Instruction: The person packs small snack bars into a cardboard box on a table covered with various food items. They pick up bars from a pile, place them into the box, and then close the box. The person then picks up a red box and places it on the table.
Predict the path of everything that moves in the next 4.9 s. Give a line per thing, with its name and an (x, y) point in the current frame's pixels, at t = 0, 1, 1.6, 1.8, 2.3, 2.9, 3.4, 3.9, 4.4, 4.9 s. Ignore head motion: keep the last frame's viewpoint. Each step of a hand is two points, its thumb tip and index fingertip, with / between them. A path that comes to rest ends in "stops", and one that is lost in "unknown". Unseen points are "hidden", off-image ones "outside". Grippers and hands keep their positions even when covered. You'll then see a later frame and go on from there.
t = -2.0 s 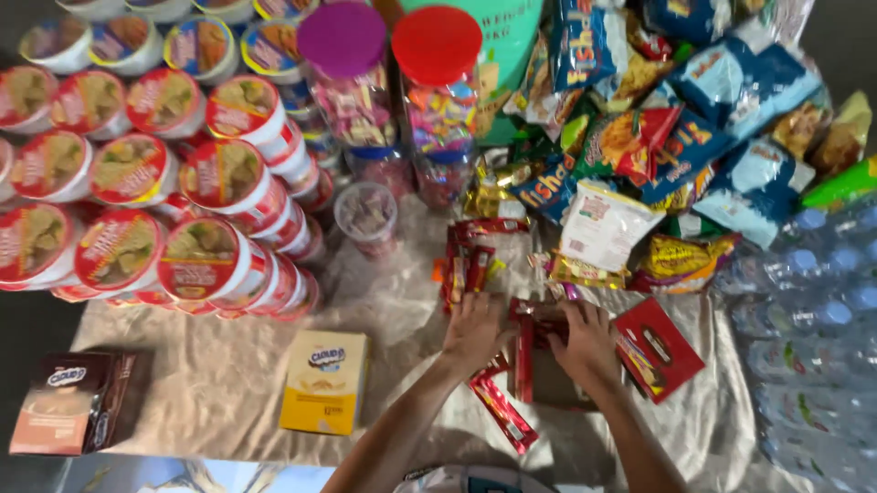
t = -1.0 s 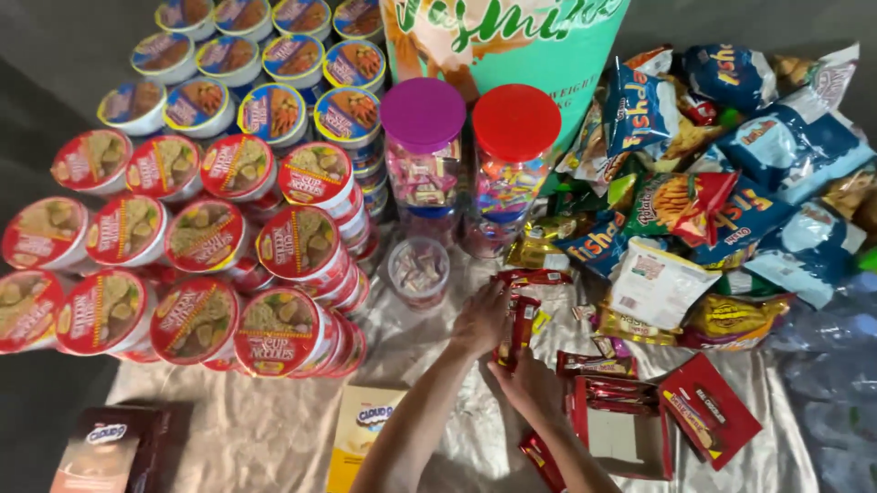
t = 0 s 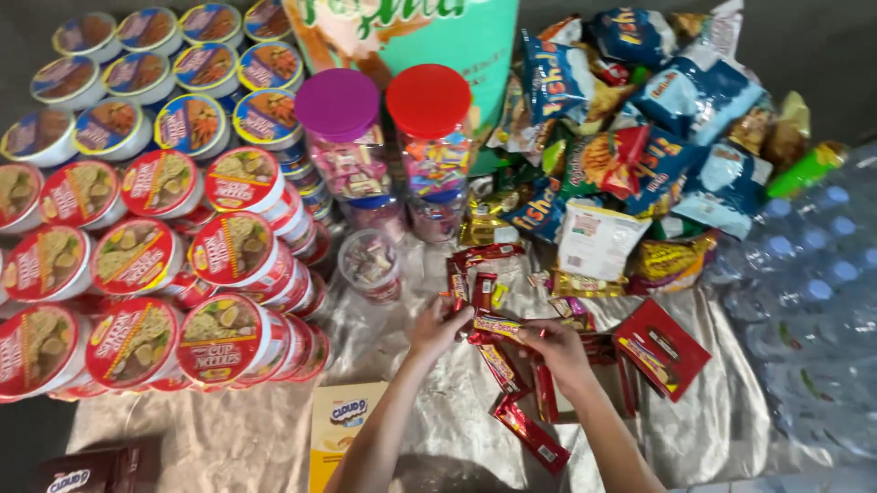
red chocolate snack bar: (499, 326) (606, 368) (589, 385) (585, 388) (583, 381) (590, 373) (589, 373) (589, 373) hidden hidden
left hand: (471, 310)/(461, 307) (580, 381)/(572, 363) (565, 396)/(558, 382) (556, 393)/(554, 383) (543, 386)/(549, 380) (550, 378)/(555, 367) (555, 382)/(568, 333) (554, 372)/(570, 338) (532, 371)/(525, 333) (460, 352)/(449, 322)
right hand: (522, 335)/(520, 330) (632, 367)/(637, 366) (617, 386)/(625, 376) (612, 396)/(620, 387) (613, 394)/(619, 389) (617, 385)/(623, 377) (604, 382)/(611, 327) (603, 388)/(612, 341) (585, 366)/(591, 334) (512, 338)/(513, 324)

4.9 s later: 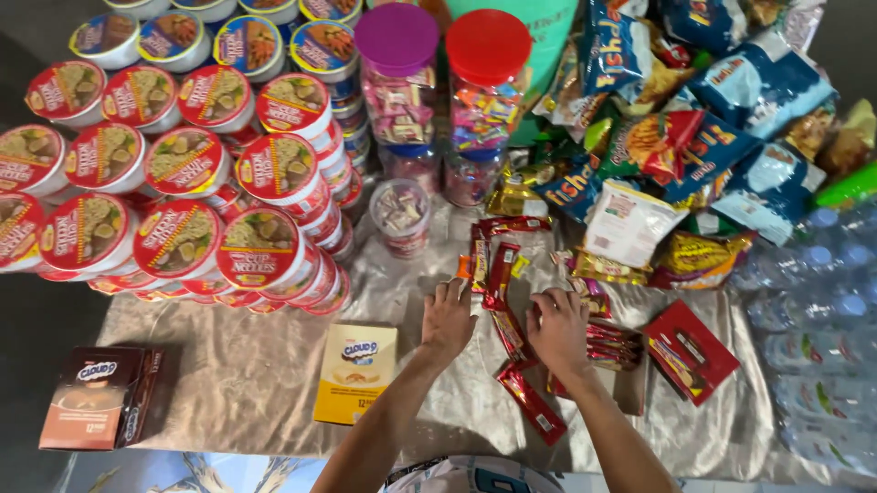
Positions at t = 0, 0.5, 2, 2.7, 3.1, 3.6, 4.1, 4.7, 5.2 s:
red chocolate snack bar: (480, 259) (477, 255) (553, 321) (614, 378) (614, 386) (604, 383) (602, 382) (602, 382) (586, 376)
left hand: (475, 320)/(468, 288) (470, 260)/(467, 241) (526, 297)/(522, 285) (587, 366)/(581, 353) (589, 379)/(579, 370) (550, 365)/(555, 370) (557, 365)/(561, 365) (568, 373)/(572, 353) (558, 368)/(555, 344)
right hand: (530, 313)/(533, 298) (477, 291)/(491, 274) (571, 341)/(578, 326) (640, 387)/(658, 371) (642, 400)/(656, 390) (632, 400)/(644, 392) (631, 394)/(638, 388) (629, 389)/(640, 382) (608, 365)/(616, 359)

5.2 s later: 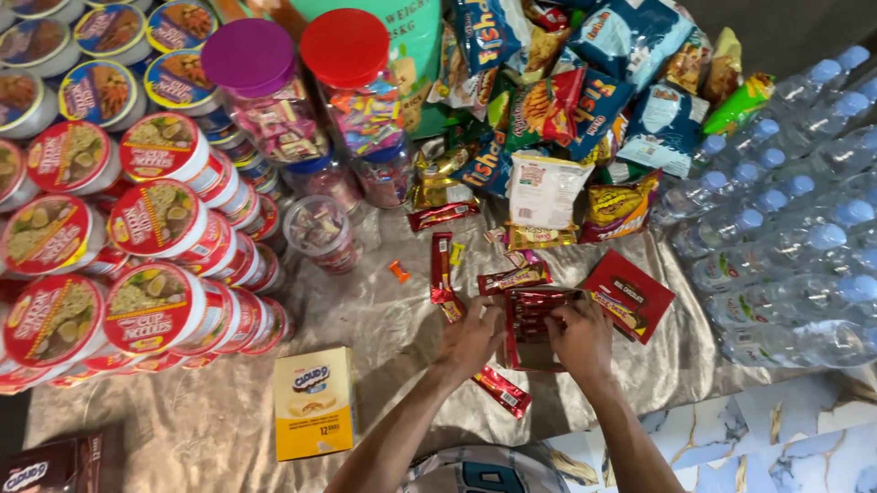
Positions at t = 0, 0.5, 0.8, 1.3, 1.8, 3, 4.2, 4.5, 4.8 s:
red chocolate snack bar: (441, 267) (441, 267) (439, 264) (440, 254) (445, 255) (576, 370) (560, 348) stops
left hand: (503, 336)/(497, 313) (439, 305)/(430, 288) (442, 300)/(421, 269) (448, 282)/(421, 255) (437, 257)/(431, 252) (574, 385)/(574, 345) (541, 360)/(534, 344) (529, 357)/(524, 349) (515, 344)/(515, 348)
right hand: (549, 321)/(555, 313) (485, 303)/(491, 296) (467, 284)/(469, 277) (454, 251)/(451, 242) (448, 263)/(453, 241) (593, 343)/(614, 320) (591, 351)/(597, 342) stops

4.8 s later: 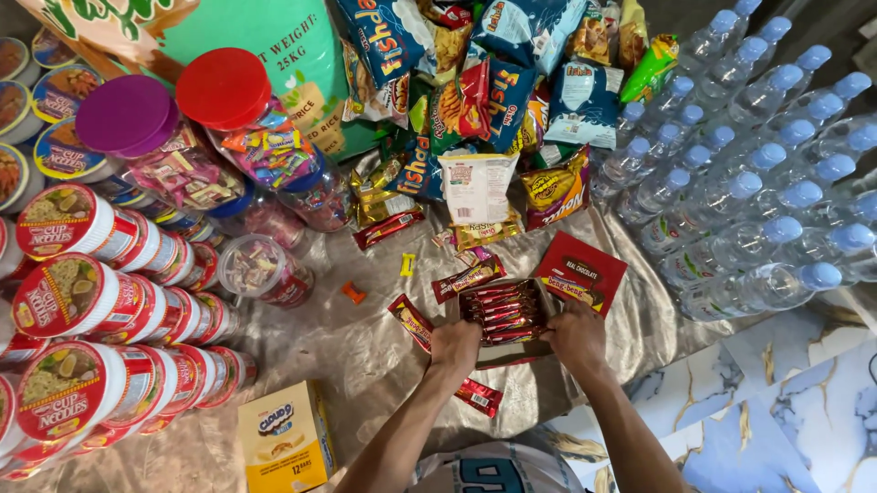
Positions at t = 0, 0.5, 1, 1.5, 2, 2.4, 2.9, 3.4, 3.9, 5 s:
red chocolate snack bar: (511, 337) (507, 334) (507, 334) (493, 347) hidden hidden hidden hidden hidden hidden
red chocolate snack bar: (412, 320) (412, 320) (412, 320) (412, 320) (412, 320) (412, 319) (420, 322) (410, 310) (405, 305) (499, 342)
left hand: (471, 341)/(472, 345) (467, 334)/(472, 341) (476, 342)/(473, 341) (464, 338)/(454, 321) (393, 325)/(386, 314) (395, 326)/(397, 328) (405, 329)/(409, 316) (383, 309)/(390, 303) (380, 319)/(385, 311) (464, 343)/(447, 338)
right hand: (541, 338)/(546, 326) (539, 331)/(545, 322) (540, 332)/(542, 319) (523, 323)/(523, 308) (457, 315)/(455, 302) (413, 312)/(411, 301) (410, 308)/(415, 296) (410, 292)/(417, 297) (427, 297)/(425, 306) (522, 344)/(529, 330)

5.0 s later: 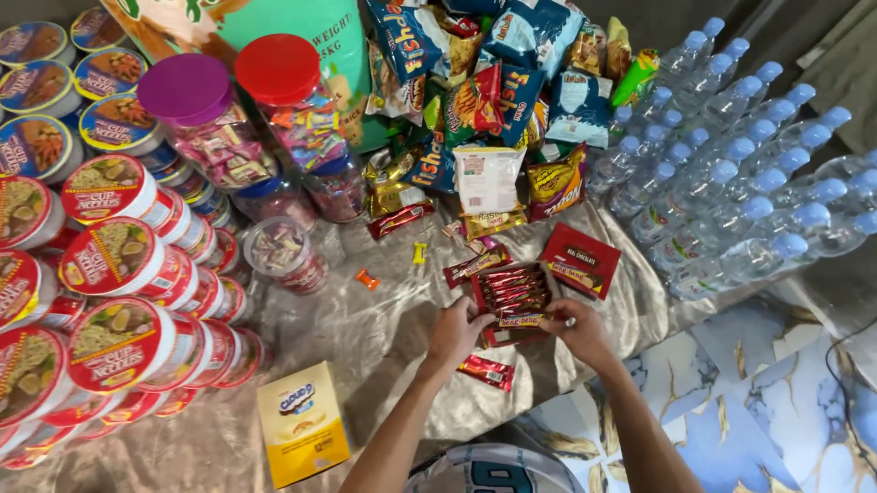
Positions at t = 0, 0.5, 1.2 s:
red chocolate snack bar: (521, 320) (544, 319) (538, 330)
left hand: (492, 318)/(475, 315) (515, 318)/(504, 313) (502, 334)/(498, 332)
right hand: (543, 322)/(549, 309) (565, 318)/(568, 307) (564, 327)/(565, 319)

